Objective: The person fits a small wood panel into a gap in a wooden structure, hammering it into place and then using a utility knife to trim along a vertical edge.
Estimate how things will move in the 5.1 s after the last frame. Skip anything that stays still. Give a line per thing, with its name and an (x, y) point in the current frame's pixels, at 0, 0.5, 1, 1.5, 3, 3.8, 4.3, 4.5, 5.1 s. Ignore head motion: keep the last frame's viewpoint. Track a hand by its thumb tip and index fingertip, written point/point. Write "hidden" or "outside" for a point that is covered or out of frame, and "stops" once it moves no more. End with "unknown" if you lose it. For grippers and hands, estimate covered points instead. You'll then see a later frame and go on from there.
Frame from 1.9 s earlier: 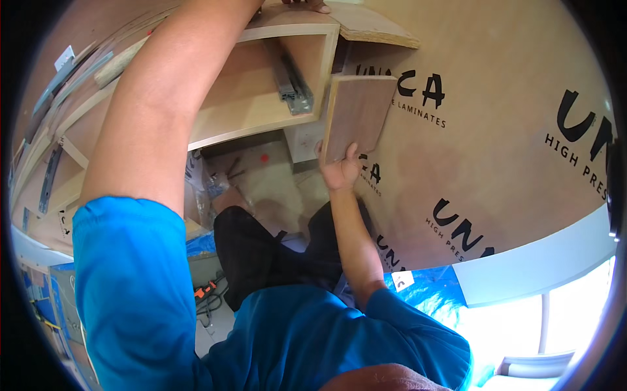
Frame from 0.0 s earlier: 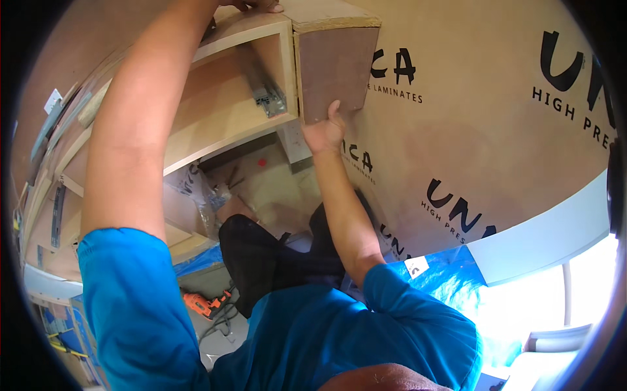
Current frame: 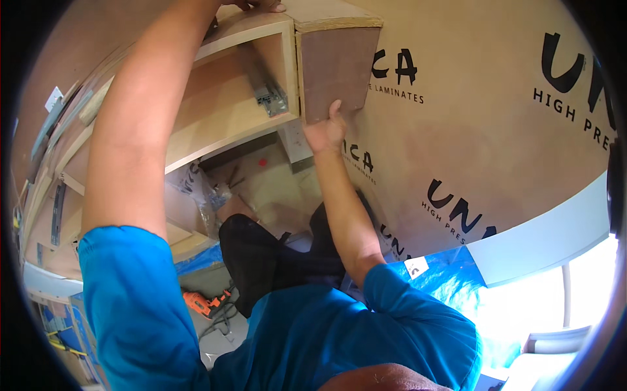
left hand: (279, 11)/(276, 5) (280, 9)/outside (303, 40)/(294, 20) (311, 67)/(297, 57) (308, 65)/(298, 59) (297, 77)/(294, 71) (297, 89)/(288, 82) (306, 91)/(286, 84) (303, 88)/(286, 87)

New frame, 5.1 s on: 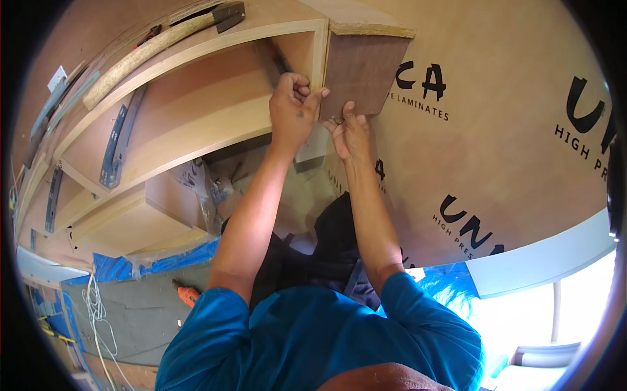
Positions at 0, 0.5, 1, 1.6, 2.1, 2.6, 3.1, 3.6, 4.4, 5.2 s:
small brown plywood panel: (361, 74) (361, 73) (361, 74) (358, 88) (366, 80) (366, 76) (367, 77) (365, 75) (366, 82) (356, 76)
left hand: (324, 90)/(307, 87) (323, 88)/(306, 85) (323, 93)/(307, 87) (331, 104)/(318, 85) (334, 100)/(324, 75) (330, 97)/(321, 75) (330, 97)/(323, 83) (331, 96)/(322, 81) (336, 119)/(328, 103) (330, 101)/(315, 78)
right hand: (349, 101)/(343, 93) (351, 100)/(344, 91) (352, 102)/(346, 91) (351, 116)/(344, 105) (357, 108)/(350, 94) (356, 105)/(348, 93) (355, 105)/(348, 94) (357, 106)/(348, 92) (358, 115)/(349, 108) (350, 109)/(339, 98)

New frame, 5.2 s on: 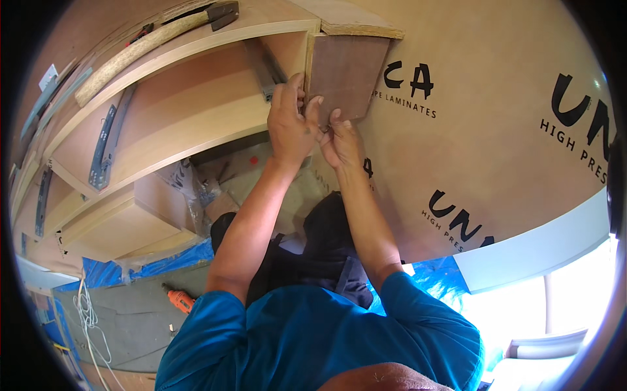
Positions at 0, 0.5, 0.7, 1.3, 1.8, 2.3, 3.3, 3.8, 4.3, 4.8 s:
small brown plywood panel: (345, 76) (352, 75) (350, 74) (349, 75) (350, 75) (353, 72) (352, 77) (270, 131) (241, 192) (248, 185)
left hand: (319, 100)/(305, 78) (319, 95)/(309, 73) (318, 95)/(308, 74) (321, 95)/(310, 75) (321, 96)/(310, 76) (322, 69)/(310, 56) (331, 55)/(319, 39) (233, 126)/(206, 103) (210, 181)/(192, 157) (217, 172)/(199, 149)
right hand: (338, 108)/(327, 98) (338, 104)/(329, 95) (337, 105)/(327, 96) (342, 105)/(330, 93) (339, 104)/(329, 95) (339, 103)/(332, 98) (341, 105)/(332, 98) (356, 153)/(360, 151) (331, 34)/(328, 17) (330, 36)/(324, 20)

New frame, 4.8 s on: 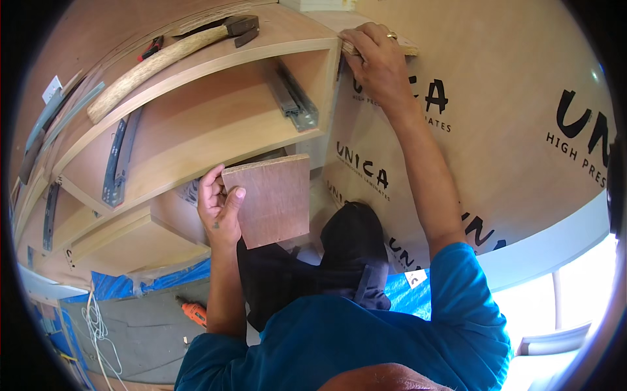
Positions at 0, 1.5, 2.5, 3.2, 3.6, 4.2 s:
small brown plywood panel: (271, 200) (325, 189) (328, 185) (353, 186) (379, 160) (402, 141)
left hand: (241, 188)/(220, 165) (291, 160)/(278, 139) (288, 157)/(282, 144) (303, 146)/(303, 136) (322, 120)/(323, 108) (333, 138)/(333, 123)
right hand: (348, 52)/(344, 36) (527, 357)/(534, 348) (354, 255)/(369, 213) (381, 242)/(382, 202) (378, 218)/(379, 184) (408, 187)/(409, 153)

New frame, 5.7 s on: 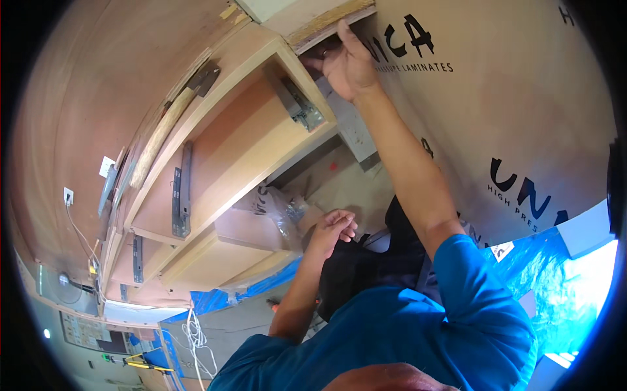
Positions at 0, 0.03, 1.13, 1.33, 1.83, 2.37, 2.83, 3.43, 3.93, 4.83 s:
small brown plywood panel: (331, 32) (329, 32) (335, 33) (337, 33) (334, 31) (333, 34) (341, 32) stops
left hand: (349, 216)/(352, 218) (350, 216)/(352, 218) (338, 228)/(340, 230) (327, 193)/(324, 189) (306, 46)/(288, 19) (298, 56)/(291, 23) (293, 61)/(283, 23) (285, 57)/(282, 33) (274, 50)/(279, 38) (268, 52)/(274, 36)
right hand: (338, 21)/(318, 14) (341, 21)/(320, 13) (351, 29)/(315, 6) (353, 30)/(314, 7) (344, 26)/(311, 8) (343, 26)/(315, 11) (347, 24)/(346, 10) outside (326, 3)/outside (327, 3)/outside

